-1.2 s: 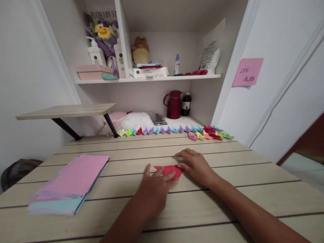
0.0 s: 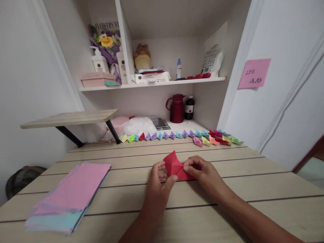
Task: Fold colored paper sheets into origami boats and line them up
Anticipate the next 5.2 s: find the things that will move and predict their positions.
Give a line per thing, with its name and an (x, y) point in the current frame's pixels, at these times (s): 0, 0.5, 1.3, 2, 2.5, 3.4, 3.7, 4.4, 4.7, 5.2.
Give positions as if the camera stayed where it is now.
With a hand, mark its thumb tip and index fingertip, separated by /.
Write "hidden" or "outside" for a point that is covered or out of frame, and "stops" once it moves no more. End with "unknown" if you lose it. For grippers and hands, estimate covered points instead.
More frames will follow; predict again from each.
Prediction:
red folded origami paper: (177, 167) (176, 175) (181, 175) (178, 175) (179, 175) (178, 175) (181, 178) stops
left hand: (174, 175)/(166, 165) (173, 177)/(171, 183) (170, 172)/(169, 176) (169, 171)/(169, 177) (168, 170)/(168, 178) (169, 169)/(168, 178) (171, 172)/(169, 181) stops
right hand: (184, 166)/(186, 168) (179, 178)/(181, 154) (179, 173)/(187, 178) (188, 169)/(178, 161) (188, 174)/(177, 161) (187, 175)/(176, 169) (190, 174)/(179, 162) (188, 176)/(180, 170) (191, 180)/(181, 171) (189, 177)/(181, 171)

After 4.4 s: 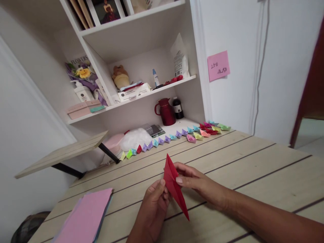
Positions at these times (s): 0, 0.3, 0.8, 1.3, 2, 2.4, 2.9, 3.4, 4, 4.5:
red folded origami paper: (174, 184) (173, 184) (174, 183) (183, 189) (189, 200) (192, 202) (194, 207) (186, 201) (183, 201) (182, 201)
left hand: (165, 180)/(167, 188) (164, 179)/(167, 188) (164, 179)/(167, 190) (171, 183)/(171, 193) (167, 189)/(172, 182) (173, 198)/(185, 197) (172, 205)/(179, 199) (179, 203)/(182, 197) (173, 200)/(181, 198) (171, 203)/(175, 187)
right hand: (177, 181)/(171, 177) (178, 185)/(170, 178) (178, 182)/(171, 178) (180, 191)/(168, 174) (191, 190)/(186, 190) (195, 192)/(184, 192) (199, 202)/(191, 210) (190, 198)/(181, 196) (184, 194)/(186, 197) (182, 190)/(185, 191)

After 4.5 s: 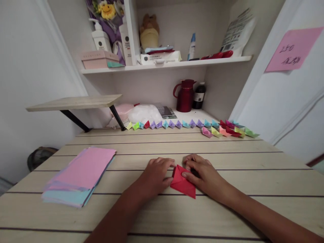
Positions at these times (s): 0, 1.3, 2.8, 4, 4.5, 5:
red folded origami paper: (183, 182) (187, 183) (189, 183) (193, 166) (194, 168) (186, 176)
left hand: (171, 180)/(178, 168) (175, 189)/(181, 188) (184, 188)/(176, 161) (186, 171)/(184, 177) (183, 172)/(184, 171) (179, 180)/(187, 174)
right hand: (185, 173)/(188, 175) (188, 174)/(188, 172) (189, 180)/(192, 174) (190, 176)/(189, 167) (192, 168)/(194, 170) (187, 174)/(185, 176)

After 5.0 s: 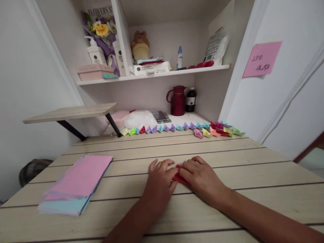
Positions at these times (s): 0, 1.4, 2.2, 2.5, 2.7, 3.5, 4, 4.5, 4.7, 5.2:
red folded origami paper: (180, 176) (177, 174) (179, 176) (180, 176) (179, 176) (172, 176) (171, 176) (172, 175) stops
left hand: (174, 181)/(181, 175) (170, 176)/(168, 181) (176, 180)/(183, 171) (174, 184)/(182, 172) (174, 185)/(182, 172) (167, 175)/(177, 173) (166, 172)/(175, 175) (169, 179)/(175, 173) (167, 180)/(174, 173) (173, 195)/(173, 172)
right hand: (180, 175)/(180, 177) (181, 172)/(186, 177) (181, 173)/(184, 172) (191, 167)/(189, 168) (189, 171)/(187, 175) (179, 174)/(180, 178) (177, 174)/(181, 175) (178, 175)/(181, 176) (178, 175)/(181, 175) (181, 186)/(175, 172)

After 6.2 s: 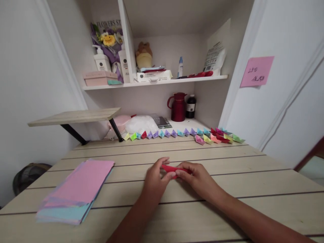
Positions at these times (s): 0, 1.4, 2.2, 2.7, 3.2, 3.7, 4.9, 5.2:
red folded origami paper: (173, 171) (180, 173) (184, 180) (184, 179) (183, 178) (182, 177) (180, 174) (183, 174)
left hand: (173, 174)/(169, 159) (176, 171)/(178, 177) (180, 176)/(181, 183) (180, 175)/(181, 180) (179, 175)/(181, 180) (179, 174)/(180, 179) (175, 171)/(174, 171) (175, 169)/(179, 172)
right hand: (175, 170)/(176, 178) (184, 168)/(177, 167) (185, 166)/(182, 175) (185, 165)/(181, 174) (185, 168)/(178, 170) (185, 170)/(181, 173) (181, 180)/(177, 170) (180, 174)/(179, 172)

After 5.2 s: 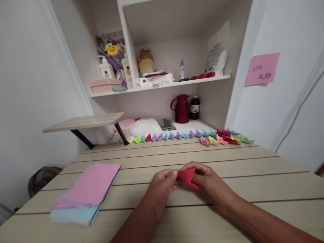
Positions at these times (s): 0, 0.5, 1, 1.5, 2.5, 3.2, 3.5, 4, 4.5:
red folded origami paper: (188, 177) (191, 177) (187, 181) (186, 184) (183, 187) (189, 188) (188, 190) (182, 191) (182, 193)
left hand: (180, 171)/(184, 175) (169, 164)/(179, 168) (182, 176)/(181, 177) (179, 171)/(182, 171) (183, 176)/(181, 170) (195, 196)/(185, 187) (179, 192)/(182, 188) (173, 191)/(179, 186) (175, 188)/(176, 190)
right hand: (185, 176)/(184, 174) (190, 179)/(188, 172) (185, 181)/(180, 165) (184, 180)/(187, 178) (186, 180)/(180, 182) (192, 181)/(186, 184) (190, 185)/(184, 186) (187, 187)/(178, 187) (187, 191)/(185, 189)

